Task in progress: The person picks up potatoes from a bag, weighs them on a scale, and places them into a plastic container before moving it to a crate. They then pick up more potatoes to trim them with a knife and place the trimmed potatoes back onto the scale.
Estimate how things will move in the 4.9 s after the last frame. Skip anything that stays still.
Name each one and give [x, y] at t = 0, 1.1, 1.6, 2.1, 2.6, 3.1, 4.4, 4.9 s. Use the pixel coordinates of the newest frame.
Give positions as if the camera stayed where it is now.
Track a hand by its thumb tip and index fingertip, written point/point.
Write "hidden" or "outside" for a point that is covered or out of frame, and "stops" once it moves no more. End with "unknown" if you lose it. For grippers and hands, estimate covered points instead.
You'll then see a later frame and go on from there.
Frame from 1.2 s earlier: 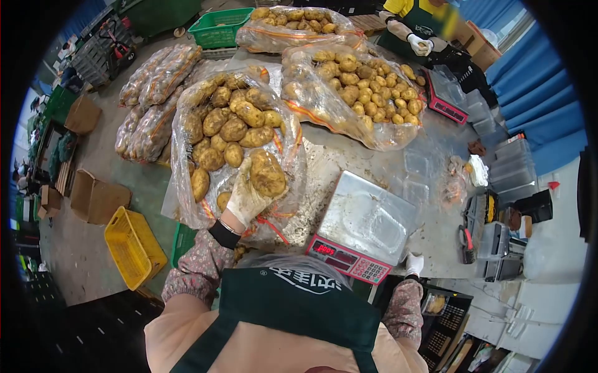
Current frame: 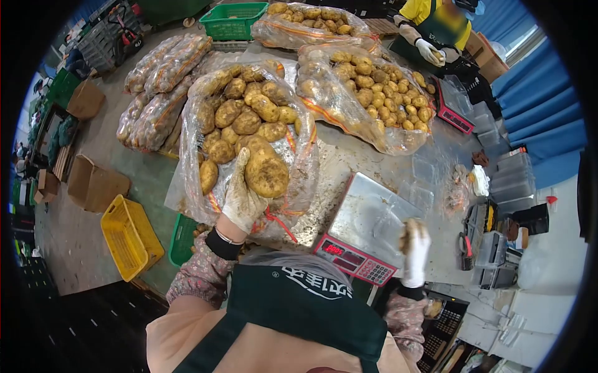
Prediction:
large muddy potato: [266, 173] [255, 171] [256, 173] [250, 169] [250, 168] [251, 171] [257, 178] [265, 180]
knife with wooden handle: hidden [298, 206] [298, 207] [287, 210] [289, 214] [295, 216] [293, 219] [304, 215]
left hand: [242, 155]/[259, 148] [232, 154]/[248, 148] [236, 157]/[250, 150] [230, 160]/[237, 151] [233, 159]/[240, 149] [226, 160]/[237, 149] [237, 165]/[247, 154] [242, 167]/[253, 157]
right hand: [410, 223]/[407, 222] [304, 222]/[292, 223] [304, 223]/[292, 229] [290, 231]/[280, 235] [297, 228]/[277, 235] [291, 237]/[293, 226] [297, 242]/[304, 231] [297, 237]/[304, 226]

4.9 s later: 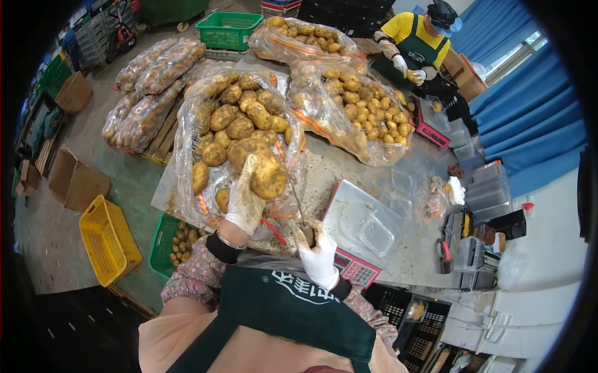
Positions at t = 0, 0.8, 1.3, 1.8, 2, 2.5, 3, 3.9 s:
large muddy potato: [267, 176] [260, 199] [263, 207] [263, 206] [250, 172] [249, 167] [308, 183] [312, 192]
knife with wooden handle: [301, 212] [297, 190] [273, 196] hidden hidden hidden [412, 239] [412, 239]
left hand: [248, 162]/[257, 155] [242, 200]/[268, 178] [260, 226]/[275, 182] [249, 204]/[277, 185] [255, 192]/[277, 176] [251, 164]/[267, 165] [289, 161]/[305, 167] [298, 175]/[306, 175]
right hand: [297, 230]/[304, 220] [308, 206]/[308, 195] [293, 216]/[289, 193] [344, 183]/[348, 153] [402, 175]/[413, 165] [410, 246]/[414, 246] [397, 211]/[397, 203] [337, 189]/[338, 185]

